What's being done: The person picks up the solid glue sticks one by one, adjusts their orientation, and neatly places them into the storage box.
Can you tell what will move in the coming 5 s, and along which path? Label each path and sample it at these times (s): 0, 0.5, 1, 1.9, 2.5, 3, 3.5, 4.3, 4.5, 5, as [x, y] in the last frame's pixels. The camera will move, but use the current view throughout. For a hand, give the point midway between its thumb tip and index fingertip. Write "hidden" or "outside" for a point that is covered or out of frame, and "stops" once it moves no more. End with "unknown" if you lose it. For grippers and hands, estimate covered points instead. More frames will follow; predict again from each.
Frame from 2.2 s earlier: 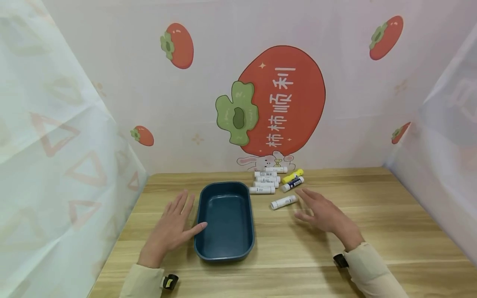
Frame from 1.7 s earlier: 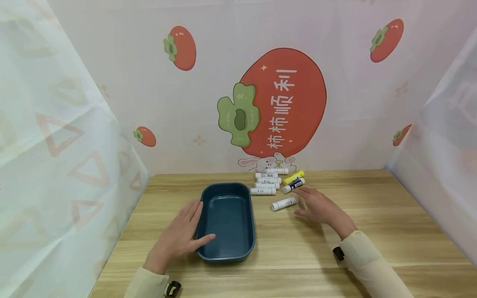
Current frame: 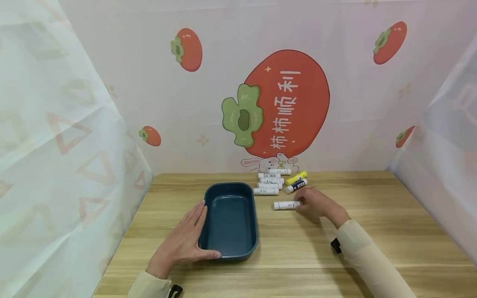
white glue stick: [287, 205] [284, 201] [277, 196] [247, 212] [230, 231] [229, 241] [230, 247] [227, 251] stops
right hand: [292, 207] [290, 203] [284, 198] [253, 213] [234, 231] [229, 241] [234, 249] [237, 254] [233, 251] [242, 228]

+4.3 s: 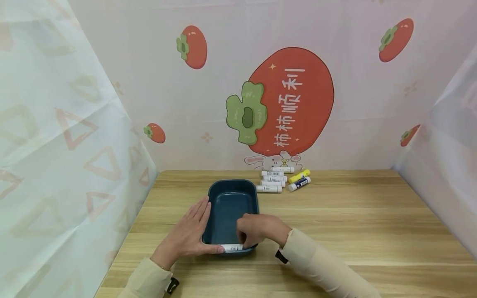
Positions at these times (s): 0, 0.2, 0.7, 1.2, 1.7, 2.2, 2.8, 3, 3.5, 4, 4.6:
white glue stick: [269, 189] [269, 189] [269, 189] [269, 189] [269, 189] [269, 189] [269, 189] [269, 189] [268, 193] [271, 194] [282, 207]
right hand: [240, 250] [236, 247] [245, 225] [267, 205] [276, 195] [274, 192] [273, 194] [272, 194] [271, 199] [276, 198] [282, 194]

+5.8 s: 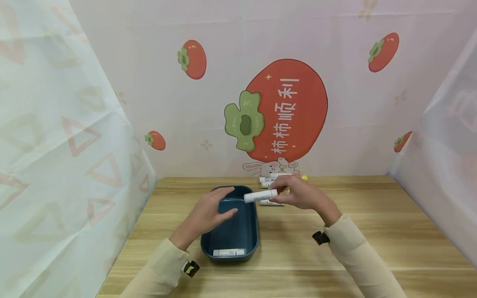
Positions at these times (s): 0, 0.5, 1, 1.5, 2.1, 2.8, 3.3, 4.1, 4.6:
white glue stick: [261, 196] [254, 206] [252, 205] [250, 188] [247, 184] [251, 186] [242, 211] [228, 239] [229, 244]
left hand: [232, 201] [246, 210] [246, 210] [245, 195] [244, 192] [247, 224] [219, 229] [212, 233] [212, 233]
right hand: [266, 199] [259, 209] [259, 206] [249, 204] [242, 200] [255, 199] [249, 220] [234, 240] [242, 246]

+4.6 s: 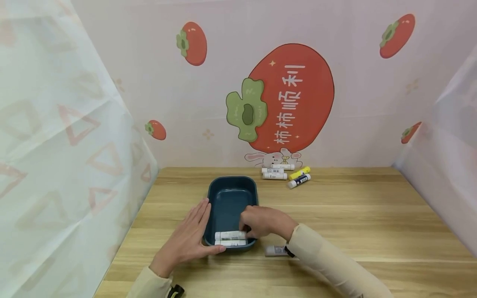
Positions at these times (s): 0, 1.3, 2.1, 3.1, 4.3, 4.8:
white glue stick: [281, 251] [281, 251] [284, 253] [282, 208] [260, 208] [256, 199]
right hand: [243, 239] [282, 237] [287, 257] [285, 213] [260, 210] [264, 197]

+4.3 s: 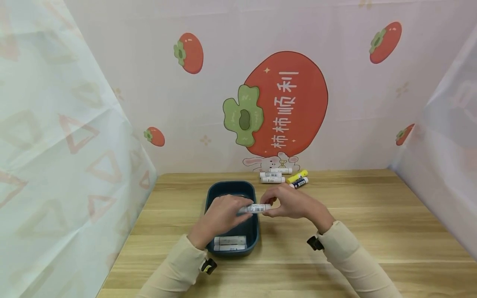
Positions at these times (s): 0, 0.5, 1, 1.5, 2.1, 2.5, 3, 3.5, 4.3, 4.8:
white glue stick: [255, 209] [249, 200] [248, 190] [248, 179] [248, 182] [253, 196] [249, 213] [243, 205] [238, 212] [232, 221]
left hand: [250, 212] [245, 204] [244, 193] [245, 184] [242, 186] [233, 196] [238, 215] [229, 207] [218, 213] [211, 222]
right hand: [258, 212] [262, 200] [249, 204] [241, 195] [248, 198] [260, 207] [257, 217] [250, 209] [244, 213] [237, 221]

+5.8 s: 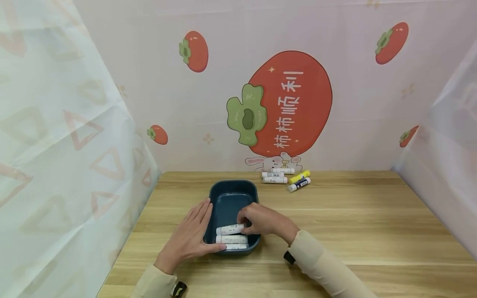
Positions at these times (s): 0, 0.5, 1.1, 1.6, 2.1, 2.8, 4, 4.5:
right hand: [235, 231] [235, 234] [235, 234] [239, 216] [259, 201] [284, 191] [294, 190] [303, 193]

